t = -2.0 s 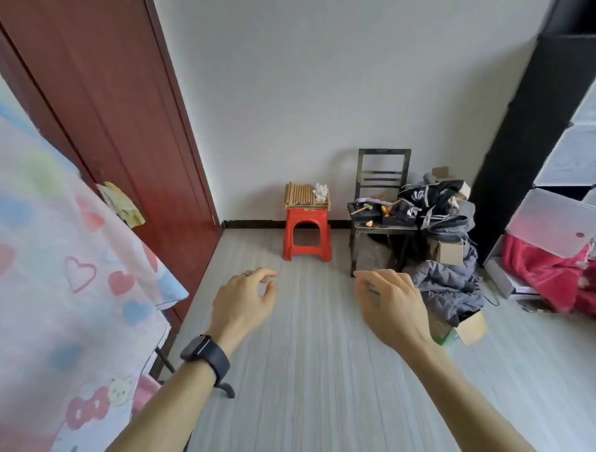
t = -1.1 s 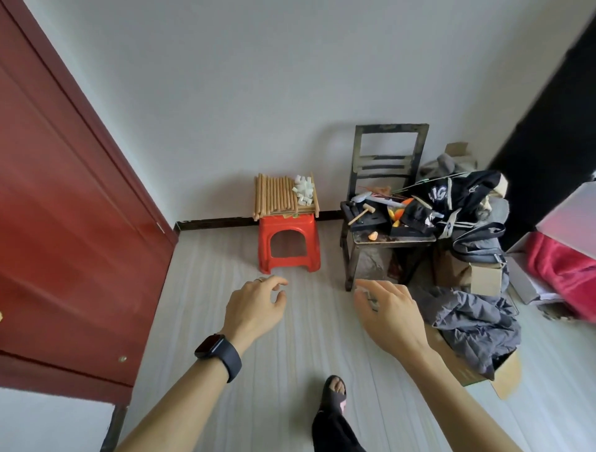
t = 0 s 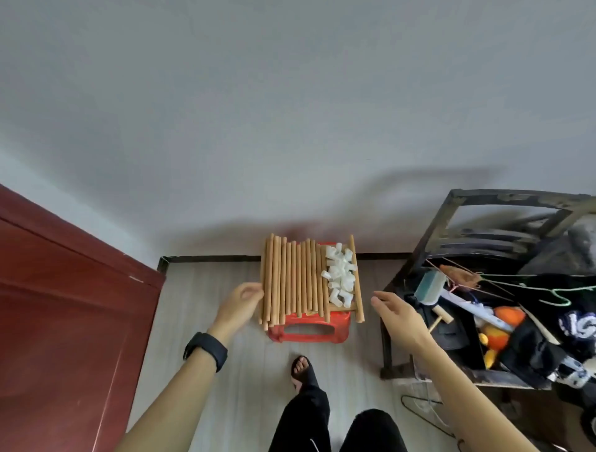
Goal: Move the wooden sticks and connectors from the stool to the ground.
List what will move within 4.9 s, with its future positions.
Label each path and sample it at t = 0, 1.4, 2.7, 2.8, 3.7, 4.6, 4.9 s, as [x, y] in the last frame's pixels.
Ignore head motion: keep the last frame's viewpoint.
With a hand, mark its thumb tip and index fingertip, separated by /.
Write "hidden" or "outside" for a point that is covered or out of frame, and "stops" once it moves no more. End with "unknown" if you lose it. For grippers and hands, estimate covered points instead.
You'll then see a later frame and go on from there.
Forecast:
slatted wooden rack panels: [310, 281] [309, 265] outside outside hidden hidden hidden
left hand: [263, 289]/[263, 284] [256, 247]/[259, 262] outside outside unknown
right hand: [372, 297]/[372, 292] [361, 250]/[358, 265] unknown

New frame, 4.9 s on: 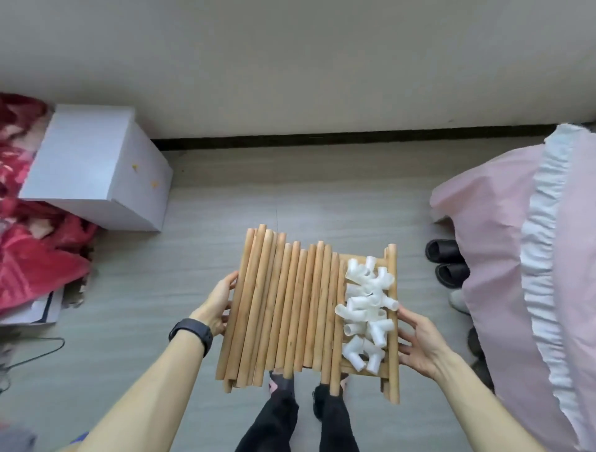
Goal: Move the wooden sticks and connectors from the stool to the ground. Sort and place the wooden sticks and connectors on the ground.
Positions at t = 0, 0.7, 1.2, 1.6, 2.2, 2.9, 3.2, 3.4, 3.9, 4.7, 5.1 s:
left hand: [238, 270]/[242, 284] [266, 296]/[273, 302] [270, 292]/[269, 297] [269, 274]/[266, 261] outside unknown
right hand: [392, 306]/[379, 316] [340, 298]/[336, 302] [346, 298]/[342, 299] [324, 283]/[322, 287] outside unknown

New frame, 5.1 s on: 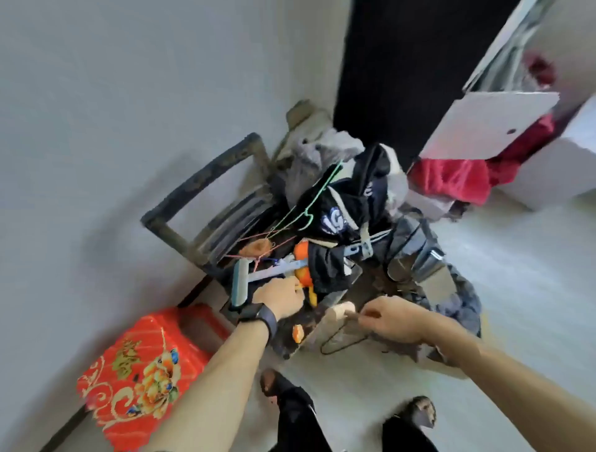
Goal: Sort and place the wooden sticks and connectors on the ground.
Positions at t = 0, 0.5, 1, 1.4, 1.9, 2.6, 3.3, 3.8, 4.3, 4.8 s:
small wooden mallet: [348, 312] outside outside outside outside outside outside stops
left hand: [300, 289]/[296, 290] outside outside outside outside outside outside outside outside outside
right hand: [359, 315]/[364, 325] outside outside outside outside outside outside outside outside outside

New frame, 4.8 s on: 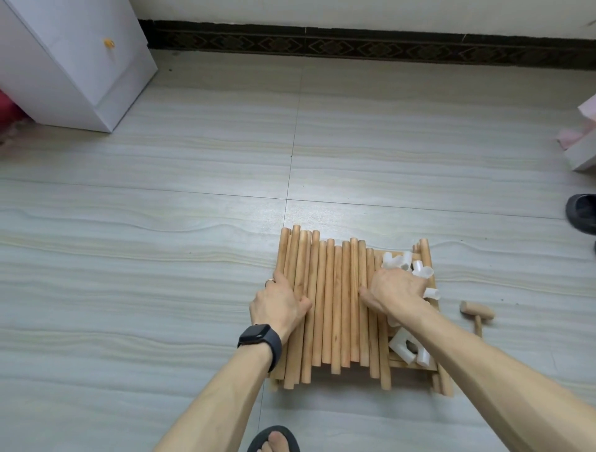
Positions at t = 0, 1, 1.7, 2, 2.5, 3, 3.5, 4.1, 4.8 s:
pair of wooden sticks: [289, 303] [245, 301] [163, 317] [138, 321] [129, 323] [155, 334] stops
pair of wooden sticks: [377, 315] [375, 311] [220, 318] [179, 327] [167, 328] stops
pair of wooden sticks: hidden hidden hidden hidden [287, 297] [287, 297] [288, 307] [289, 310] [296, 310]
left hand: [303, 292]/[279, 281] [266, 281]/[259, 282] [180, 320]/[171, 318] [159, 325]/[141, 318] [147, 326]/[134, 301] [268, 276]/[263, 249] [310, 293]/[284, 271] [299, 285]/[276, 267] [305, 286]/[294, 273]
right hand: [370, 283]/[386, 295] [375, 292]/[375, 296] [221, 288]/[233, 300] [181, 307]/[192, 319] [180, 306]/[202, 292] [327, 264]/[332, 252] [354, 293]/[360, 287] [350, 287]/[365, 282] [349, 284]/[369, 277]

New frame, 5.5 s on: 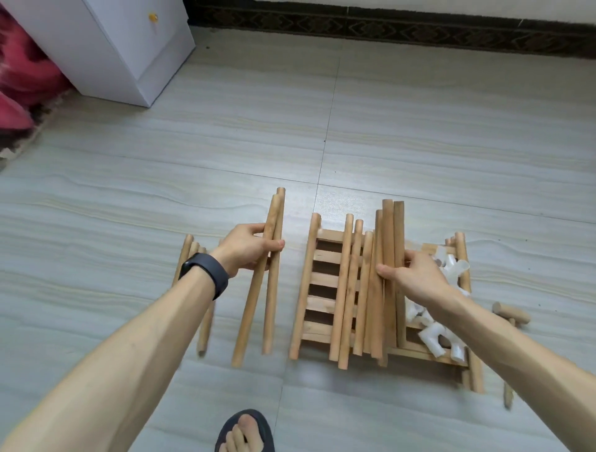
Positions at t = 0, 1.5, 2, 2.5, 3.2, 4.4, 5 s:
pair of wooden sticks: [265, 272] [180, 304] [180, 304] [180, 304] hidden hidden hidden
bunch of wooden sticks: [389, 280] [214, 299] [214, 299] [214, 299] hidden hidden hidden
bunch of wooden sticks: [350, 291] [350, 291] [346, 289] [343, 286] [198, 271] [196, 293] [198, 281]
bunch of wooden sticks: hidden [362, 287] [372, 294] [370, 293] [340, 281] [238, 299] [246, 296]
left hand: [284, 245]/[281, 238] [258, 268]/[238, 235] [359, 284]/[340, 255] [356, 283]/[345, 255] [205, 268]/[195, 244] [227, 300]/[179, 266] [228, 301]/[189, 267]
right hand: [377, 265]/[381, 258] [291, 285]/[291, 279] [366, 278]/[385, 274] [355, 278]/[375, 268] [327, 266]/[334, 262] [231, 322]/[243, 282] [220, 339]/[241, 291]

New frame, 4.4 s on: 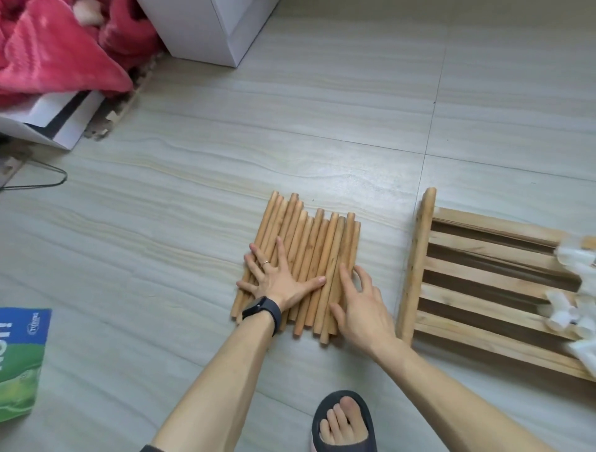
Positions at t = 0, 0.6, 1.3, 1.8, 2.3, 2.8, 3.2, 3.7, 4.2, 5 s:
bunch of wooden sticks: [293, 266] [295, 252] [299, 245] hidden hidden hidden hidden hidden hidden hidden
bunch of wooden sticks: [337, 277] [345, 275] [354, 255] stops
handful of white plastic connectors: hidden hidden [587, 263] [587, 263] [587, 263] [581, 265] [593, 254] [360, 254] [232, 358] [217, 360]
handful of white plastic connectors: hidden hidden outside outside outside outside outside [468, 283] [276, 335] [297, 356]
left hand: [327, 277]/[276, 236] [327, 278]/[285, 238] [325, 259]/[309, 230] [522, 279]/[523, 236] [571, 291]/outside [564, 273]/[571, 260] [565, 254]/[572, 238] [351, 264]/[345, 245] [236, 363]/[237, 347] [364, 289]/[383, 270]
right hand: [332, 300]/[345, 260] [320, 316]/[340, 269] [353, 281]/[353, 252] outside outside outside outside [455, 288]/[476, 278] [275, 348]/[282, 330] [472, 309]/[461, 290]

